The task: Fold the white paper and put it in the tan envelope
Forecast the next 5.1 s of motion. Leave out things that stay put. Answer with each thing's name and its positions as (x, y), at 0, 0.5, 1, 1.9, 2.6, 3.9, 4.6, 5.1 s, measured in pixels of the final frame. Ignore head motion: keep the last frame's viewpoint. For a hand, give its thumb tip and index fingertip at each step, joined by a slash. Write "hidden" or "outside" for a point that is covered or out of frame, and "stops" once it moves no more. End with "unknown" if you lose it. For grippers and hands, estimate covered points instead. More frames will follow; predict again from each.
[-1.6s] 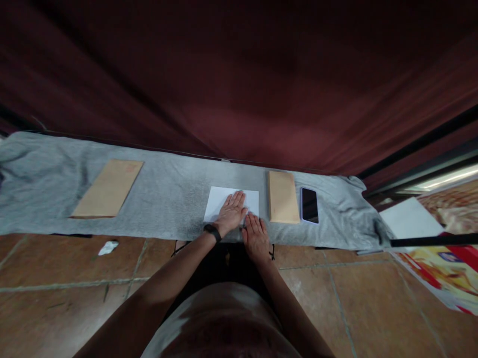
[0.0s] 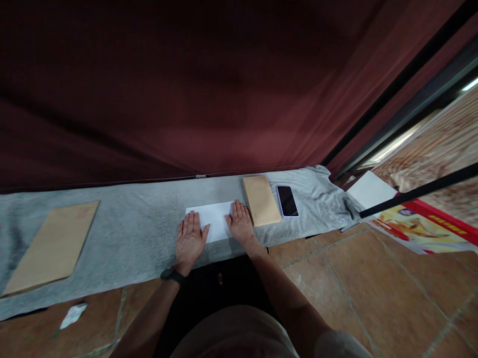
left hand: (207, 227)/(197, 214) (211, 231)/(201, 216) (225, 244)/(224, 228) unknown
right hand: (227, 217)/(234, 204) (228, 218)/(234, 204) (228, 216)/(234, 204) (221, 215)/(226, 204) (228, 219)/(235, 206) (230, 239)/(231, 224) (224, 215)/(230, 202) (229, 222)/(237, 208)

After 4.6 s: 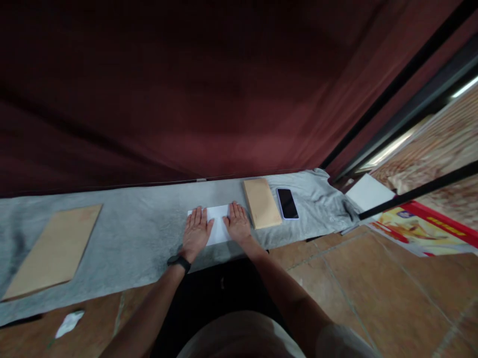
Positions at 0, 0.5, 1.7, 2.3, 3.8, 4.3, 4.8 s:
white paper: (214, 225) (214, 225) (214, 225) (214, 225) (217, 225) (218, 202) (212, 238)
left hand: (211, 222)/(204, 211) (206, 228)/(195, 216) (225, 261)/(223, 244) (225, 260)/(225, 241) (198, 245)/(192, 228) (188, 221)/(197, 218) (201, 239)/(200, 225)
right hand: (225, 218)/(231, 205) (230, 225)/(238, 211) (222, 243)/(216, 234) (218, 224)/(215, 214) (230, 206)/(231, 205) (221, 224)/(216, 224) (227, 261)/(215, 251)

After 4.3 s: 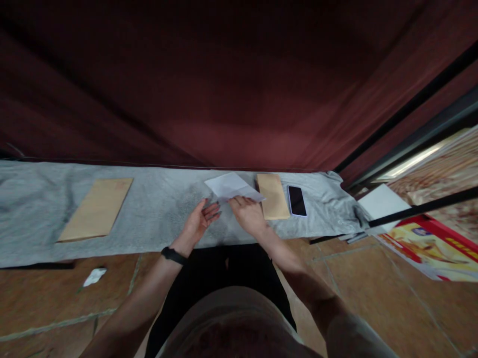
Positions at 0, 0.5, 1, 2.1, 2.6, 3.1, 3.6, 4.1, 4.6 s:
white paper: (234, 187) (224, 219) (221, 208) stops
left hand: (205, 201)/(212, 200) (214, 218)/(214, 207) (199, 217)/(200, 208) (223, 217)/(225, 204) (222, 220)/(223, 206) (212, 220)/(208, 206) (225, 215)/(225, 202) (219, 214)/(215, 201) (224, 219)/(224, 205)
right hand: (235, 206)/(230, 206) (235, 242)/(226, 231) (240, 214)/(235, 210) (226, 211)/(222, 201) (223, 219)/(225, 206) (230, 220)/(235, 206) (225, 210)/(225, 201) (229, 209)/(233, 197) (232, 209)/(236, 197)

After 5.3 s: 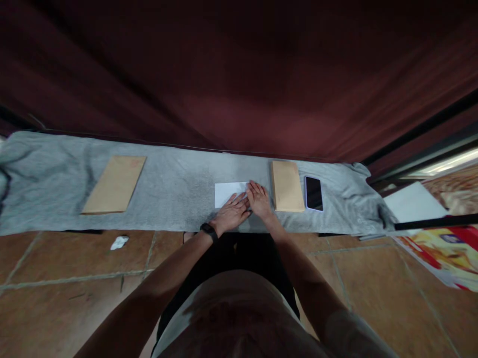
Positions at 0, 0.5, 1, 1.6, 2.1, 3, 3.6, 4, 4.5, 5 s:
white paper: (232, 195) (233, 195) (232, 194) (232, 195) (233, 194) (242, 186) (239, 198) stops
left hand: (249, 213)/(252, 203) (248, 220)/(249, 207) (247, 222)/(247, 210) (248, 218)/(249, 205) (247, 206)/(249, 200) (233, 192)/(225, 195) (223, 203)/(220, 196) (224, 201)/(223, 197) (242, 201)/(237, 188) (231, 202)/(226, 188)
right hand: (248, 192)/(247, 185) (248, 190)/(247, 184) (240, 206)/(234, 200) (244, 189)/(242, 183) (254, 185)/(248, 189) (254, 190)/(252, 189) (256, 199)/(258, 189) (235, 206)/(234, 196) (240, 208)/(240, 194) (248, 206)/(252, 193)

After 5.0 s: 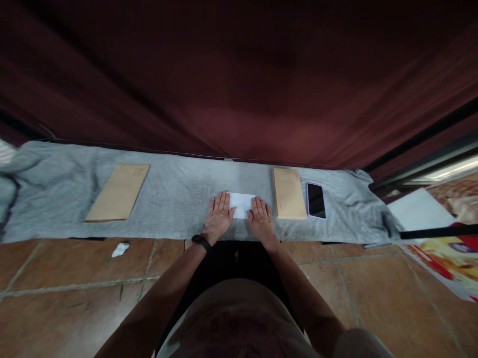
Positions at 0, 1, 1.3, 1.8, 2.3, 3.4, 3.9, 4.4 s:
tan envelope: (119, 192) (119, 192) (119, 192) (119, 192) (119, 192) (116, 193) (120, 194) (149, 190)
left hand: (233, 209)/(228, 195) (231, 211)/(230, 196) (245, 213)/(248, 199) (236, 210)/(233, 197) (220, 213)/(218, 199) (138, 194)/(121, 188) (115, 201)/(98, 203) (163, 206)/(159, 200)
right hand: (250, 213)/(253, 200) (244, 212)/(246, 199) (247, 214)/(247, 200) (245, 212)/(247, 199) (248, 213)/(253, 199) (240, 212)/(242, 200) stops

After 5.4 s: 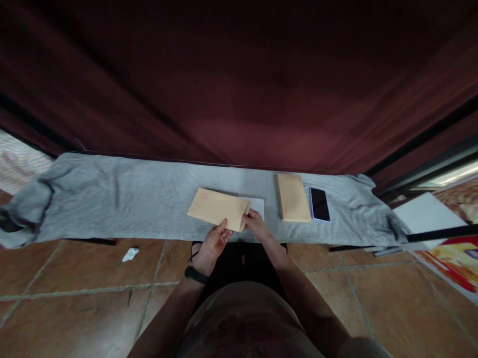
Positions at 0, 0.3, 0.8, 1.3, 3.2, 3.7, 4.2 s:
tan envelope: (219, 209) (223, 208) (227, 218) (230, 218) (243, 230) (244, 232) (229, 221)
left hand: (229, 221)/(225, 223) (236, 234)/(231, 222) (235, 237)/(242, 205) (236, 235)/(240, 203) (231, 239)/(248, 218) (236, 244)/(255, 225) (226, 232)/(238, 208)
right hand: (240, 216)/(237, 215) (246, 215)/(242, 214) (252, 223)/(246, 220) (262, 217)/(259, 211) unknown

